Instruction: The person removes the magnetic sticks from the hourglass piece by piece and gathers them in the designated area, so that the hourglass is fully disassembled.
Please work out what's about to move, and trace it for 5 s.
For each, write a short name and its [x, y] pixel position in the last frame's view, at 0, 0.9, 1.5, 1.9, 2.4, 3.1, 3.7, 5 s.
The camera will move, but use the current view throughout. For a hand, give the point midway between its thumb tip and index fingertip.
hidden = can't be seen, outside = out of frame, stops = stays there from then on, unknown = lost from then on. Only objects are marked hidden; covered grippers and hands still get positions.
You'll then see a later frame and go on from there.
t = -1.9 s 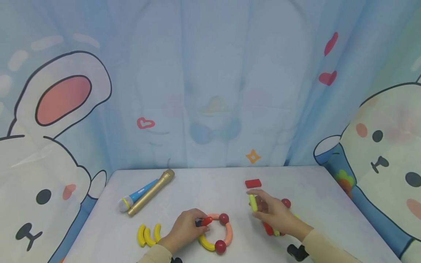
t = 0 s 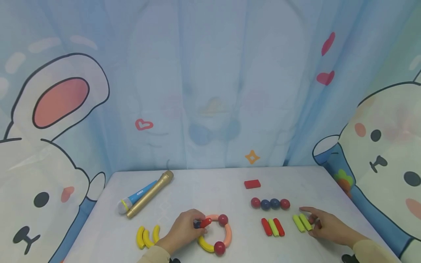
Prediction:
red straight magnetic stick: [205, 223] [205, 223] [204, 223] [203, 223] [206, 224] [207, 222] [209, 220] [303, 208]
dark blue magnetic ball: [197, 224] [196, 224] [196, 224] [196, 225] [203, 233] [205, 234] stops
red magnetic ball: [223, 220] [223, 220] [221, 218] [219, 216] [210, 210] [203, 209] stops
red magnetic ball: [219, 248] [219, 248] [221, 246] [222, 243] [228, 228] [225, 218] hidden [226, 217]
pink curved magnetic stick: [212, 217] [212, 217] [210, 216] [209, 215] [202, 216] [198, 218] [198, 221] [199, 223]
pink curved magnetic stick: [228, 235] [229, 234] [228, 232] [227, 229] [222, 214] [216, 209] stops
yellow curved magnetic stick: [205, 245] [205, 245] [206, 245] [208, 245] [217, 239] [219, 233] [217, 235] [222, 232]
right hand: [312, 218] [305, 213] [235, 231] [232, 231] [239, 221] [236, 215] [220, 217] [306, 206]

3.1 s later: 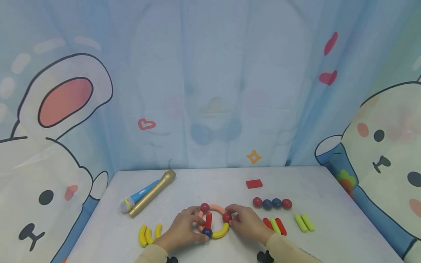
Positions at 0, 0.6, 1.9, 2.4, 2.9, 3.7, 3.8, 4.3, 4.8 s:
red straight magnetic stick: [209, 221] [211, 219] [306, 207] [314, 222] stops
dark blue magnetic ball: [207, 233] [210, 233] [210, 234] [210, 234] [209, 234] [215, 235] stops
pink curved magnetic stick: [200, 218] [200, 221] [200, 222] [201, 221] [201, 223] [204, 227] stops
right hand: [238, 214] [222, 217] [309, 206] [317, 219] [321, 220] [233, 223] [228, 225] [225, 233] [225, 232]

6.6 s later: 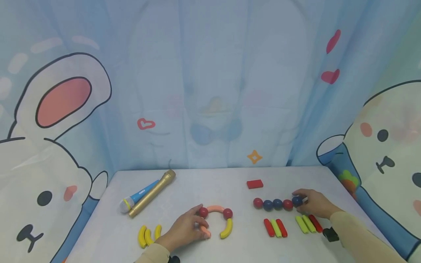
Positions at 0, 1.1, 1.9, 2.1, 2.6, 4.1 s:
pink curved magnetic stick: hidden [205, 229] [205, 231] [204, 231] [202, 231] [173, 230]
right hand: [304, 201] [254, 209] [233, 213] stops

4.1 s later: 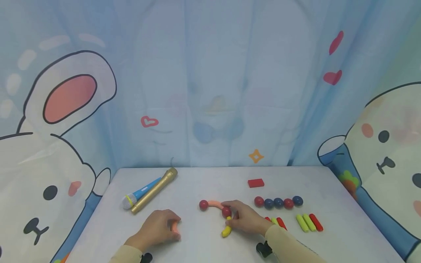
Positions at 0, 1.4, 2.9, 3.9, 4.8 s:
red magnetic ball: [203, 205] [198, 231] [214, 234] [285, 197] [308, 200]
red magnetic ball: [226, 212] [218, 215] [214, 209] stops
pink curved magnetic stick: [215, 204] [207, 217] [208, 221] stops
yellow curved magnetic stick: [228, 229] [227, 215] [226, 205] stops
left hand: [193, 225] [214, 220] [223, 226] stops
right hand: [235, 211] [238, 208] [224, 233] [289, 195] [315, 199]

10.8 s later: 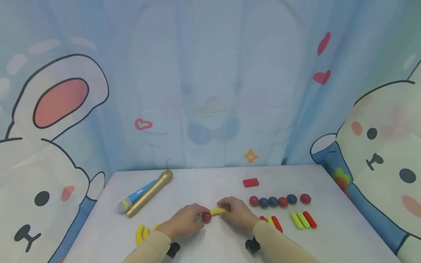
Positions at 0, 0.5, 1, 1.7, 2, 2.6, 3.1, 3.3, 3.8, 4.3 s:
red magnetic ball: [207, 217] [211, 227] [212, 232] [213, 230] [213, 230] [213, 230] [213, 229] [218, 226] [286, 197] [314, 203]
yellow curved magnetic stick: [218, 211] [211, 214] [203, 224] [203, 227] [202, 228] [183, 230] [174, 233] stops
left hand: [218, 217] [220, 219] [218, 224] [220, 227] [218, 228] [201, 229] [194, 233] [195, 232] [198, 229] [198, 229]
right hand: [231, 207] [229, 211] [226, 224] [222, 227] [223, 227] [222, 227] [223, 226] [227, 222] [290, 194] [320, 198]

